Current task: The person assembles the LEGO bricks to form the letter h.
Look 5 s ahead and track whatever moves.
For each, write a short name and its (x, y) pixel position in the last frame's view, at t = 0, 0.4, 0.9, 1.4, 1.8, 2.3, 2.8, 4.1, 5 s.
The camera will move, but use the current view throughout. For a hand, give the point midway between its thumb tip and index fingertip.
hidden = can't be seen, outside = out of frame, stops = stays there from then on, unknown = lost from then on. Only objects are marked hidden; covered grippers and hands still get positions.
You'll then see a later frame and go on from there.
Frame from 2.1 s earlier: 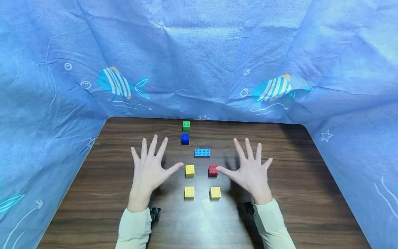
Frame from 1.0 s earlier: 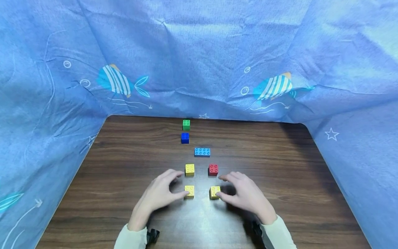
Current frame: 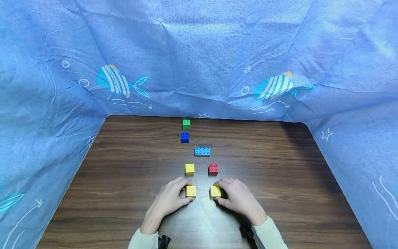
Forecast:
yellow square LEGO brick: (191, 192) (198, 190) (203, 192) (202, 194) (201, 195) (201, 195) hidden hidden (188, 187)
yellow square LEGO brick: (215, 192) (217, 191) (218, 179) (207, 186) (205, 187) (204, 188) (204, 189) (203, 189) (187, 180)
left hand: (193, 195) (200, 193) (204, 196) (204, 195) (203, 195) (203, 196) (203, 196) (203, 196) (188, 188)
right hand: (215, 195) (216, 194) (218, 182) (206, 190) (204, 192) (203, 192) (203, 193) (204, 196) (206, 183)

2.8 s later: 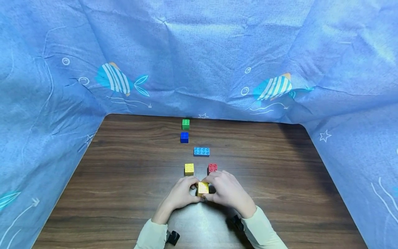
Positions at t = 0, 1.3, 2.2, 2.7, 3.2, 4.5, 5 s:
yellow square LEGO brick: hidden hidden (188, 186) (159, 178) stops
yellow square LEGO brick: (203, 188) (203, 188) (186, 179) (157, 172) stops
left hand: (203, 196) (203, 196) (188, 187) (160, 180) (159, 177) (193, 168) (192, 172)
right hand: (203, 192) (203, 195) (205, 183) (219, 183) (219, 183) (213, 170) (212, 170)

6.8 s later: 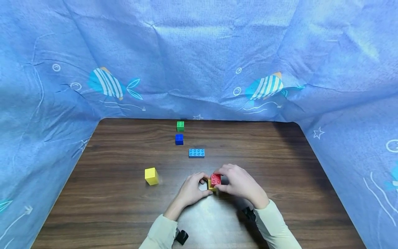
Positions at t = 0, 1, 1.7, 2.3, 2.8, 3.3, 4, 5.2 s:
yellow square LEGO brick: (153, 181) (153, 181) (153, 181) (153, 181) (153, 181) (153, 181) (155, 180) (191, 189)
yellow square LEGO brick: (150, 174) (150, 174) (150, 174) (150, 174) (150, 174) (150, 174) (153, 173) (190, 181)
yellow square LEGO brick: (211, 185) (210, 187) (210, 188) (210, 188) (221, 180) (234, 179) (234, 180) (213, 188)
red square LEGO brick: (216, 180) (214, 181) (214, 181) (214, 181) (226, 174) (240, 172) (239, 174) (217, 180)
left hand: (212, 187) (212, 187) (212, 187) (212, 188) (196, 174) (152, 170) (154, 177) (193, 186)
right hand: (215, 183) (213, 185) (213, 186) (213, 186) (227, 178) (240, 174) (238, 179) (216, 185)

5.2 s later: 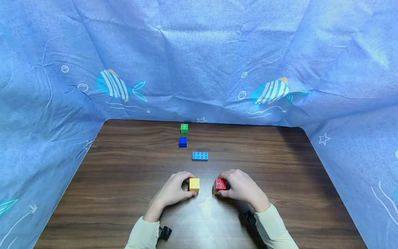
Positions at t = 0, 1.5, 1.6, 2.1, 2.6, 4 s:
light blue long LEGO brick: (200, 156) (200, 156) (200, 156) (200, 156) (202, 155) (210, 180)
right hand: (220, 189) (204, 148) (203, 150) (204, 157) (203, 157) (212, 184)

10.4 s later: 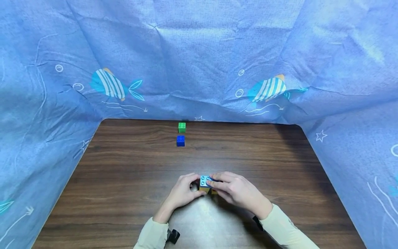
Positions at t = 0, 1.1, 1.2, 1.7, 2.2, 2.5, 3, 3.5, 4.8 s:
left hand: (206, 189) (205, 190) (206, 188) (210, 182) stops
right hand: (212, 189) (211, 186) (211, 185) (214, 185) (219, 186) (217, 182) (213, 179) stops

